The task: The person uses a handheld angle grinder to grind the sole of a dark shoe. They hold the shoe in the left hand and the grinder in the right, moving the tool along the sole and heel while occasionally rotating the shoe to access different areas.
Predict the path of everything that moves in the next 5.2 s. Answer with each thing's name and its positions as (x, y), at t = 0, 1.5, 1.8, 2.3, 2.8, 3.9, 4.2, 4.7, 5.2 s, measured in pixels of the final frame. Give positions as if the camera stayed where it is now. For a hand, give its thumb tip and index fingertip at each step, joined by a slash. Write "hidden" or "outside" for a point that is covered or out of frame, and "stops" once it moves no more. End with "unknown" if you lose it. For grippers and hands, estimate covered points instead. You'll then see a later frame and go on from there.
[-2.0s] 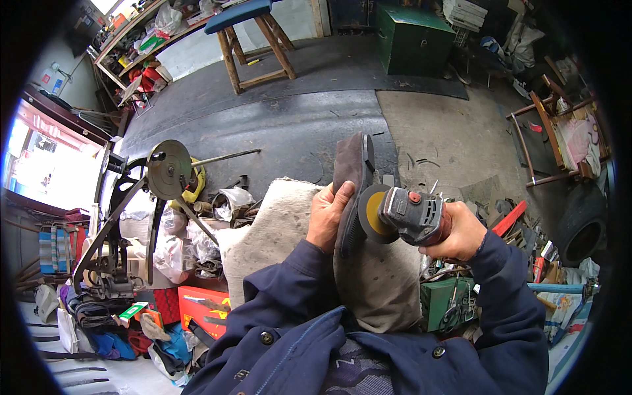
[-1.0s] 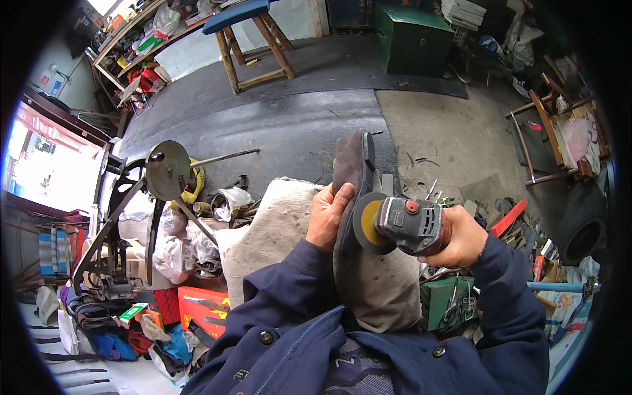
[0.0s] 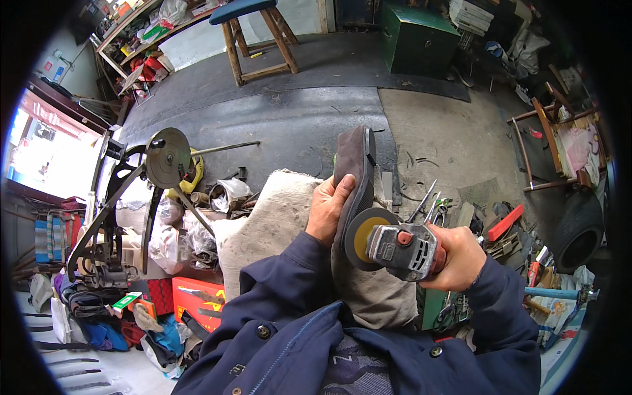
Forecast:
gray and red angle grinder: (400, 247) (412, 224) (396, 250) (408, 235) (403, 225) (408, 223) (392, 248) (405, 215) (393, 241)
right hand: (418, 280)/(416, 243) (419, 266)/(421, 233) (415, 279)/(415, 244) (420, 271)/(421, 236) (416, 261)/(416, 228) (417, 261)/(412, 231) (414, 278)/(411, 243) (415, 254)/(412, 227) (414, 275)/(410, 238)

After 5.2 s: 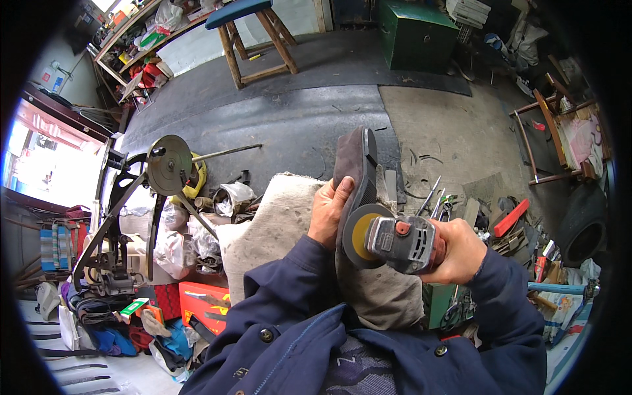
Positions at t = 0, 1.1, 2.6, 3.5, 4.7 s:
gray and red angle grinder: (397, 242) (410, 225) (414, 217) (405, 229) (411, 222)
left hand: (345, 180)/(360, 179) (347, 180)/(361, 179) (347, 181)/(359, 179) (343, 185)/(359, 186) (342, 196)/(356, 193)
right hand: (419, 276)/(413, 239) (428, 262)/(423, 231) (424, 259)/(423, 229) (421, 266)/(419, 233) (424, 260)/(420, 234)

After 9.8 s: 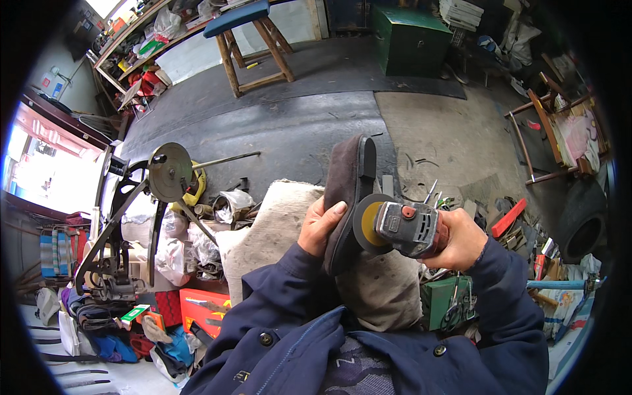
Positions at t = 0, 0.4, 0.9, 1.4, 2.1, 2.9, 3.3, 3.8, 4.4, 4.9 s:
dark suede shoe with black sole: (348, 202) (348, 202) (349, 202) (348, 202) (347, 203) (348, 202) (349, 202) (347, 205) (347, 204) (313, 201)
gray and red angle grinder: (404, 227) (404, 228) (401, 231) (404, 228) (408, 226) (404, 224) (405, 224) (409, 239) (406, 221) (442, 225)
right hand: (419, 262)/(418, 235) (420, 264)/(417, 235) (421, 267)/(417, 240) (424, 264)/(420, 237) (422, 261)/(423, 236) (422, 260)/(420, 236) (424, 261)/(419, 235) (420, 275)/(415, 246) (415, 258)/(412, 232) (436, 265)/(434, 237)

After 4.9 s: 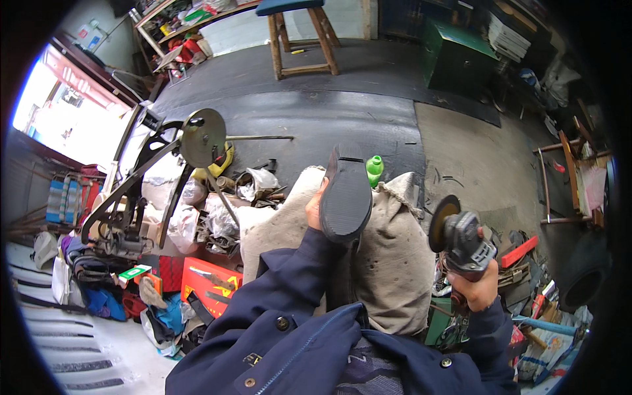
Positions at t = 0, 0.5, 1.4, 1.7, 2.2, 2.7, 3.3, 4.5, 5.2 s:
dark suede shoe with black sole: (346, 194) (331, 192) (321, 189) (318, 191) (314, 191) (303, 194) (299, 197) (366, 236) (371, 234)
gray and red angle grinder: (464, 242) (489, 257) (480, 277) (476, 276) (467, 268) (460, 268) (457, 269) (453, 269) (434, 248)
left hand: (333, 184)/(345, 169) (301, 181)/(322, 172) (288, 181)/(308, 172) (287, 183)/(307, 172) (282, 185)/(303, 175) (272, 191)/(290, 183) (264, 189)/(290, 183) (372, 197)/(381, 194) (379, 198)/(390, 186)
right hand: (451, 279)/(454, 252) (478, 276)/(477, 256) (461, 301)/(470, 275) (455, 301)/(467, 275) (445, 301)/(460, 272) (434, 302)/(446, 278) (431, 305)/(444, 276) (433, 302)/(441, 279) (437, 282)/(444, 248)

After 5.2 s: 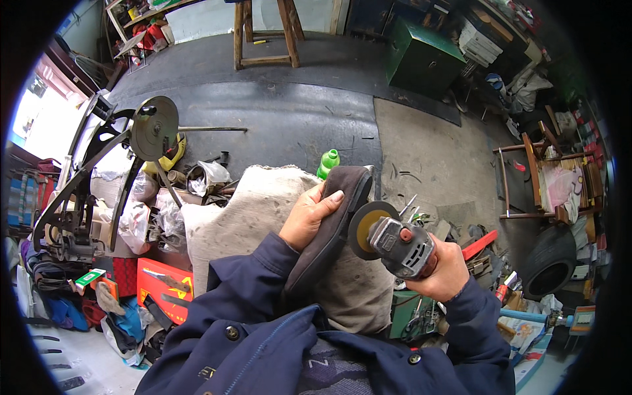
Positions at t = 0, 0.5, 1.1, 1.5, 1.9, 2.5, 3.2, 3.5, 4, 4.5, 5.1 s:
gray and red angle grinder: (397, 244) (399, 235) (415, 211) (394, 242) (404, 223) (398, 237) (418, 202) (396, 236) (407, 207) (397, 238) (411, 216)
right hand: (402, 278)/(408, 244) (406, 269)/(415, 239) (414, 251)/(417, 227) (406, 276)/(414, 243) (415, 260)/(418, 232) (409, 270)/(417, 242) (419, 238)/(421, 218) (411, 270)/(417, 239) (414, 244)/(416, 223) (409, 272)/(417, 241) (412, 255)/(418, 229)

